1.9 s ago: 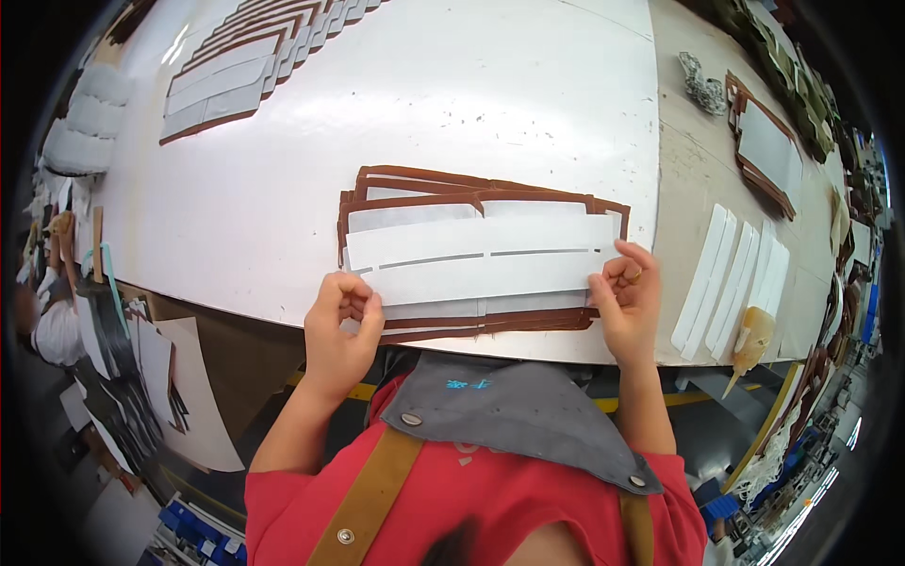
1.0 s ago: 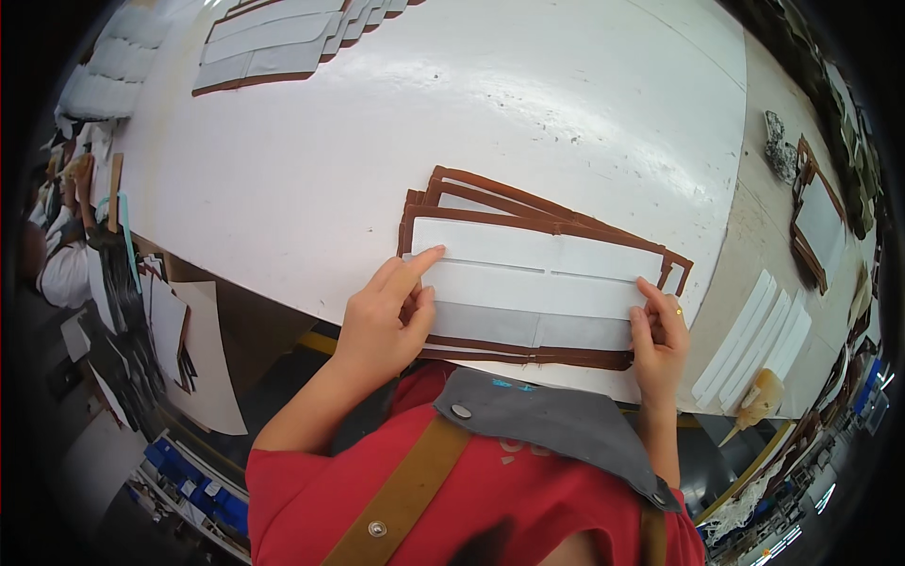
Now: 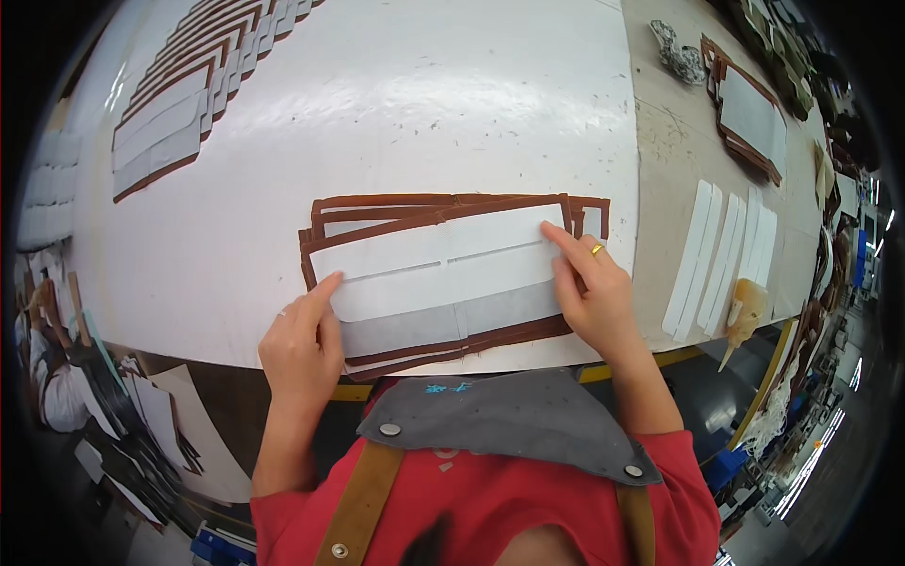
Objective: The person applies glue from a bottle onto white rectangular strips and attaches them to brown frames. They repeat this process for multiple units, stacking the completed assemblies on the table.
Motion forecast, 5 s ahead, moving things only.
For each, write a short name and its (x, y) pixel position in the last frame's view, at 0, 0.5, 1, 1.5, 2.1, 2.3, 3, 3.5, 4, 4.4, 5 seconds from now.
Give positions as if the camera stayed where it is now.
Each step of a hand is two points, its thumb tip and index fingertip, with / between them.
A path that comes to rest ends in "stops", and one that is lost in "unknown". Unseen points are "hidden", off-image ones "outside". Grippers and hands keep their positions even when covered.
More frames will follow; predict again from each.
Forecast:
white slotted strip: (444, 263) (446, 261) (459, 257) (463, 258) (446, 263) (441, 265) (444, 266) (274, 269) (117, 169) (125, 155) (134, 156)
brown-edged grey panel: (450, 282) (450, 282) (450, 282) (450, 282) (450, 282) (450, 282) (452, 283) (307, 271) (132, 174) (135, 166) (135, 173)
left hand: (322, 310)/(336, 276) (447, 301)/(460, 271) (449, 308)/(466, 290) (452, 303)/(464, 276) (411, 303)/(419, 271) (409, 303)/(414, 268) (383, 297)/(380, 292) (251, 249)/(218, 218) (110, 173)/(94, 172) (121, 159)/(104, 155) (114, 164)/(102, 161)
right hand: (559, 266)/(552, 232) (469, 242)/(469, 216) (474, 226)/(466, 208) (491, 246)/(482, 239) (501, 243)/(488, 237) (498, 229)/(489, 213) (476, 219)/(475, 219) (415, 196)/(415, 175) (202, 95)/(212, 80) (214, 90)/(222, 57) (378, 34)/(383, 26)

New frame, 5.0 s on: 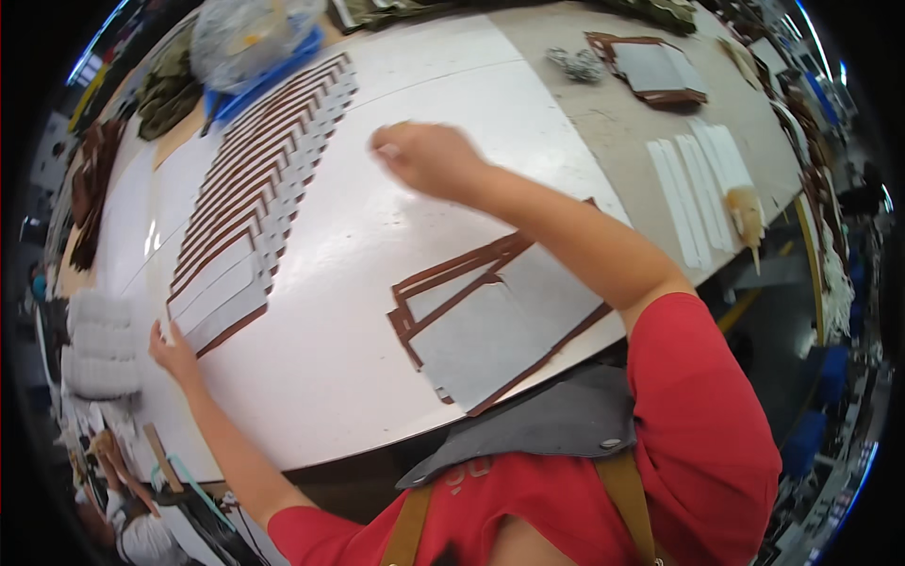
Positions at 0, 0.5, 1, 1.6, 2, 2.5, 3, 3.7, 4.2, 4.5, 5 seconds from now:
white slotted strip: (679, 201) (676, 210) (651, 128) (497, 246) (513, 310) (512, 304) stops
left hand: (170, 322)/(156, 320) (257, 248)/(246, 231) (438, 298)/(438, 275) (440, 320)/(430, 305) (463, 390)/(442, 405) (463, 387)/(446, 363) (465, 382)/(447, 357) (438, 389)/(435, 356) (471, 358)/(470, 336) (512, 340)/(512, 316) (513, 343)/(513, 319)
right hand: (382, 158)/(381, 151) (652, 153)/(653, 155) (659, 107)/(653, 100) (609, 189)/(597, 163) (595, 271)/(597, 230) (589, 274)/(575, 255) (592, 274)/(576, 255) (584, 276)/(564, 248) (553, 252)/(543, 238) (510, 274)/(501, 263) (507, 276)/(505, 268)

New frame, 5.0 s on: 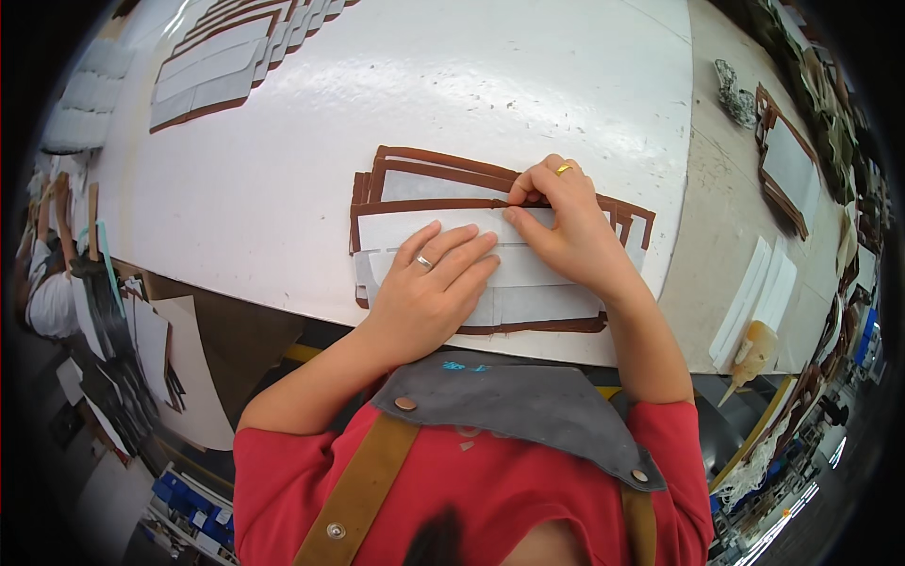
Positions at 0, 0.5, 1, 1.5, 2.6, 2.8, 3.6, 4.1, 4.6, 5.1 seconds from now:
white slotted strip: (499, 248) (492, 244) (268, 150) (205, 72) (197, 76) stops
brown-edged grey panel: (496, 266) (492, 263) (266, 170) (204, 88) (194, 92) stops
white slotted strip: (742, 301) (742, 301) (742, 301) (742, 301) (742, 301) (755, 281) (734, 259) (533, 229) (509, 233) (512, 232)
left hand: (472, 284)/(489, 261) (347, 253)/(329, 214) (191, 154)/(180, 136) (154, 92)/(143, 83) (153, 94)/(145, 84) (227, 27)/(227, 7) (569, 229)/(571, 198) (394, 250)/(372, 247) (392, 248)/(396, 224) (397, 246)/(406, 213)
right hand: (514, 214)/(519, 205) (529, 207)/(536, 205) (383, 126)/(393, 117) (271, 35)/(289, 10) (745, 220)/(748, 221) (739, 271)/(739, 271) (726, 233)/(724, 216) (635, 258)/(664, 227) (590, 286)/(597, 254) (591, 287)/(597, 255)

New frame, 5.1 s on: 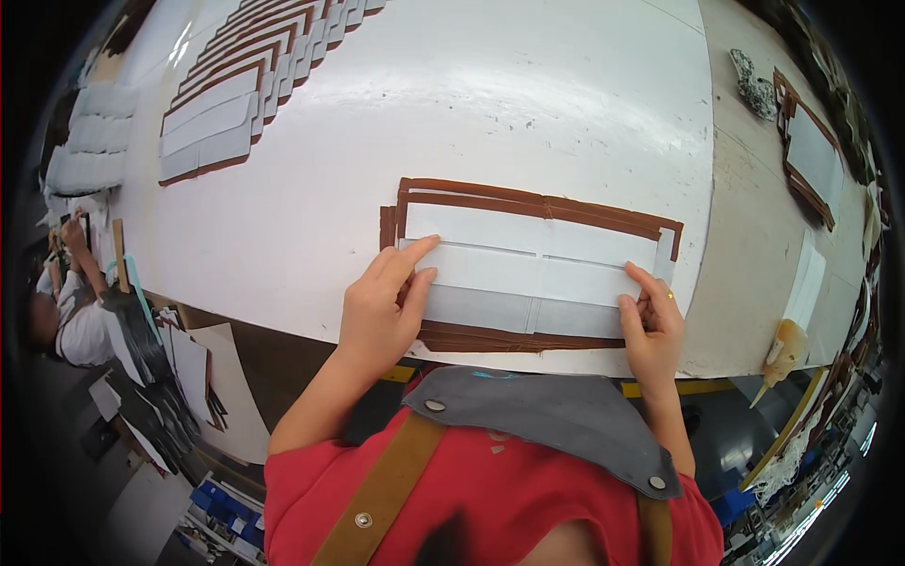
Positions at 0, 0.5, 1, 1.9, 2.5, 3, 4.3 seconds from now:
white slotted strip: (540, 256) (535, 256) (535, 254) (537, 256) (538, 255) (340, 196) (192, 132)
brown-edged grey panel: (537, 276) (537, 276) (537, 276) (537, 276) (535, 272) (354, 210) (194, 148)
left hand: (428, 274)/(434, 241) (418, 276)/(426, 244) (412, 274)/(423, 250) (498, 286)/(523, 269) (439, 264)/(453, 240) (251, 189)/(229, 162) (152, 156)/(143, 154)
right hand: (621, 300)/(626, 268) (625, 295)/(628, 260) (635, 290)/(636, 262) (554, 232)/(556, 221) (564, 224)/(568, 218) (487, 175)/(491, 147) (301, 56)/(306, 50)

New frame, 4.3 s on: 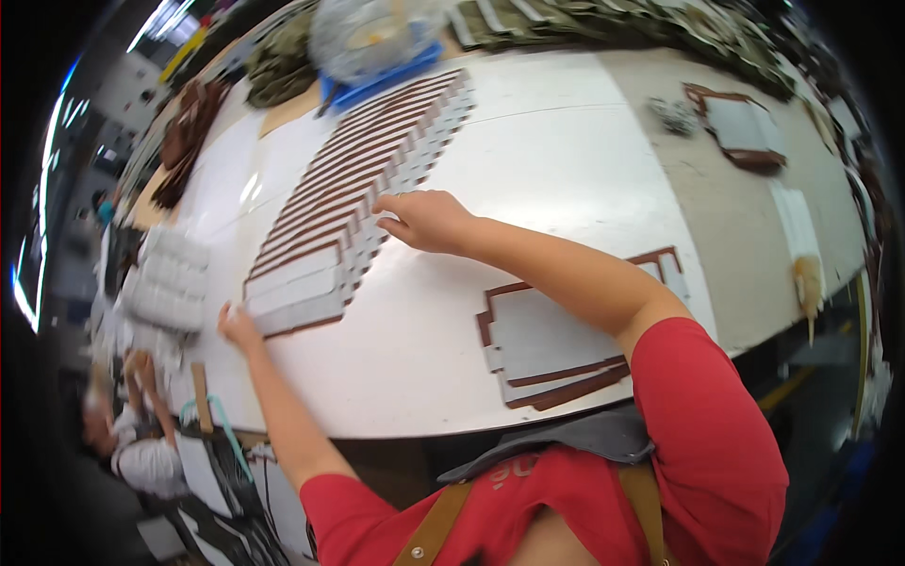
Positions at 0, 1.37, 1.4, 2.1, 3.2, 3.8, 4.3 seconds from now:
white slotted strip: hidden (749, 253) (750, 252) (702, 279) stops
white slotted strip: hidden (751, 254) (752, 253) (803, 251) (737, 269) stops
white slotted strip: hidden hidden hidden hidden (821, 246) (787, 263) (780, 266)
left hand: (236, 307)/(225, 304) (742, 262)/(736, 231) (751, 267)/(742, 235) (690, 270)/(678, 246) (720, 267)/(720, 247) (743, 291)/(750, 273) (715, 279)/(714, 261)
right hand: (389, 217)/(388, 214) (763, 226)/(757, 218) (754, 235)/(748, 227) (814, 248)/(811, 241) (807, 243)/(809, 241) (769, 272)/(771, 261) (797, 282)/(808, 281)

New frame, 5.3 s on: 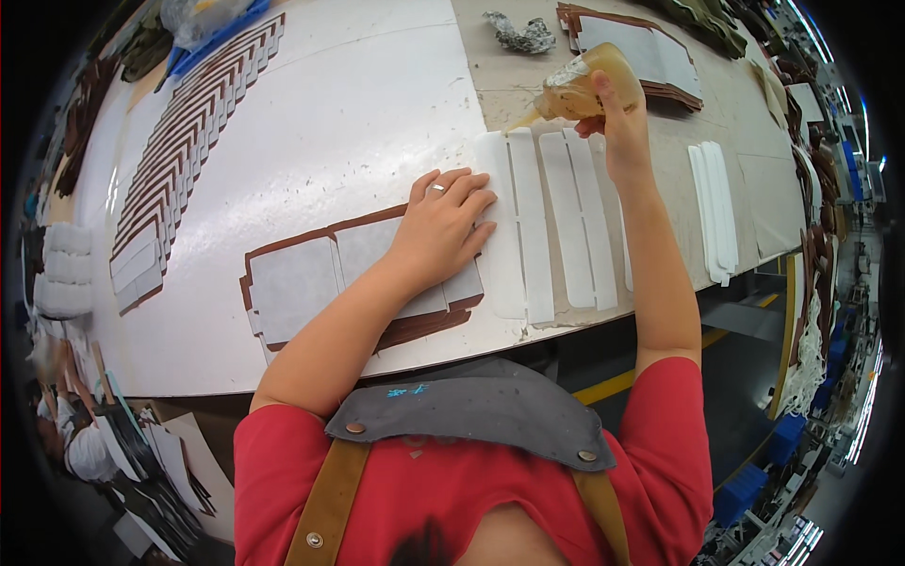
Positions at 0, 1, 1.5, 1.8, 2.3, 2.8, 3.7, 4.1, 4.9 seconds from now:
amber glue bottle: (587, 86) (600, 209) (615, 112) (593, 87) (603, 172) (615, 293) (612, 99) (623, 150) (686, 204)
right hand: (597, 74)/(584, 77) (609, 201)/(606, 184) (637, 105)/(618, 95) (602, 73)/(600, 70) (611, 163)/(605, 150) (582, 352)/(624, 239) (613, 98)/(614, 91) (632, 141)/(632, 133) (730, 209)/(680, 179)

